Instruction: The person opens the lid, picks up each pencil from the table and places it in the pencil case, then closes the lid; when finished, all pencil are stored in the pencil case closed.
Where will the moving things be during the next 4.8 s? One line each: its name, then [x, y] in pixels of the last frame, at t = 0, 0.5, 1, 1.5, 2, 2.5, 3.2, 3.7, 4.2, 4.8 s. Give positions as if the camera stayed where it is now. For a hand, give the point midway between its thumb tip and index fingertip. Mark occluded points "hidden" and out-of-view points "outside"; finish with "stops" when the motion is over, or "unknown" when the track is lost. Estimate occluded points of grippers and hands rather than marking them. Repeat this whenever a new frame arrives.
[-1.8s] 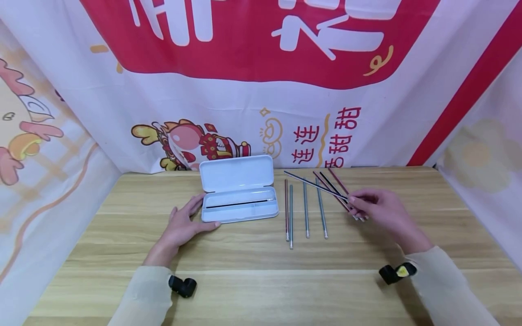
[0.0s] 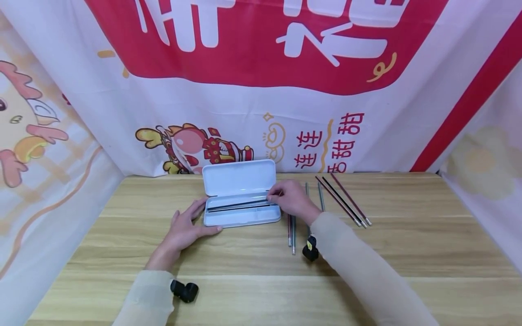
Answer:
right hand: [264, 197] [263, 200] [263, 201] [262, 201] [260, 199] [269, 190] [329, 200] [355, 211] [363, 216] [362, 219]

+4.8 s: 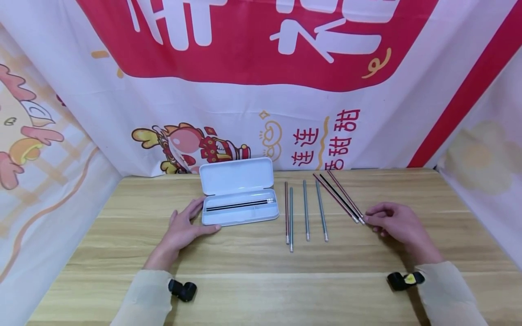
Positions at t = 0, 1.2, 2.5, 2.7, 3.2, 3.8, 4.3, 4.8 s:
red striped pencil: [347, 196] [354, 195] [359, 193] [360, 187] [352, 187] [308, 186] [267, 190] [244, 199]
right hand: [360, 216] [368, 221] [375, 211] [375, 209] [369, 208] [333, 198] [297, 190] [272, 192]

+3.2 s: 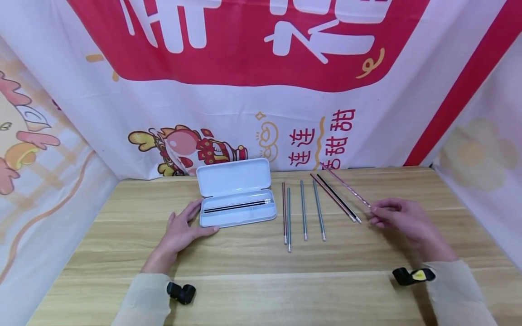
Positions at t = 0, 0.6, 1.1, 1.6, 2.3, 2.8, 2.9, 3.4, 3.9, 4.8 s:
red striped pencil: [347, 187] [305, 185] [265, 190] [242, 200] [237, 202] stops
right hand: [366, 207] [330, 198] [294, 190] [270, 193] [261, 194] [261, 195] [261, 195] [261, 195] [266, 189] [329, 203]

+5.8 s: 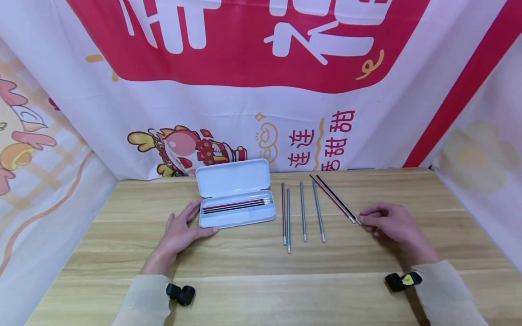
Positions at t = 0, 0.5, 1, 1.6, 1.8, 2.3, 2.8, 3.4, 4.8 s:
black striped pencil: [338, 199] [340, 199] [347, 199] [349, 197] [348, 197] [349, 193] [346, 187] [319, 187] [239, 198]
right hand: [354, 217] [355, 219] [360, 222] [363, 218] [365, 215] [367, 211] [365, 206] [343, 205] [265, 191]

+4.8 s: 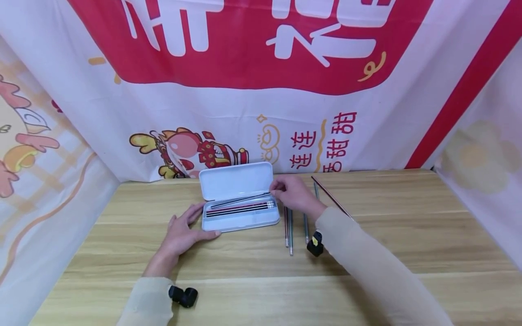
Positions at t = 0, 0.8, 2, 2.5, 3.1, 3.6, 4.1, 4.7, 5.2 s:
red striped pencil: [333, 198] [333, 198] [333, 198] [333, 198] [332, 199] [333, 198] [339, 180] [316, 181] [269, 191]
right hand: [267, 192] [262, 197] [292, 179] [316, 188] [343, 216] [347, 217] [357, 202] [337, 196] [296, 193]

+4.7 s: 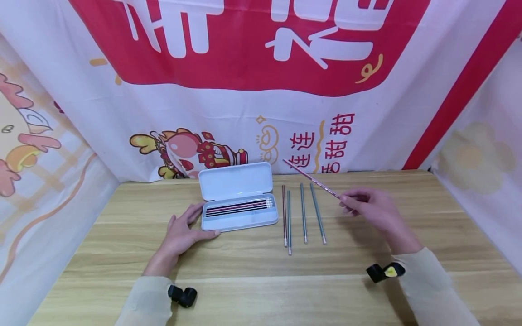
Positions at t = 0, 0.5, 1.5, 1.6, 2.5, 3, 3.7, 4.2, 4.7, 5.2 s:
red striped pencil: [314, 181] [268, 191] [245, 198] [243, 198] [238, 200] stops
right hand: [335, 196] [295, 193] [272, 193] [269, 193] [262, 194] [264, 195] [273, 187] [308, 193] [323, 220] [318, 231]

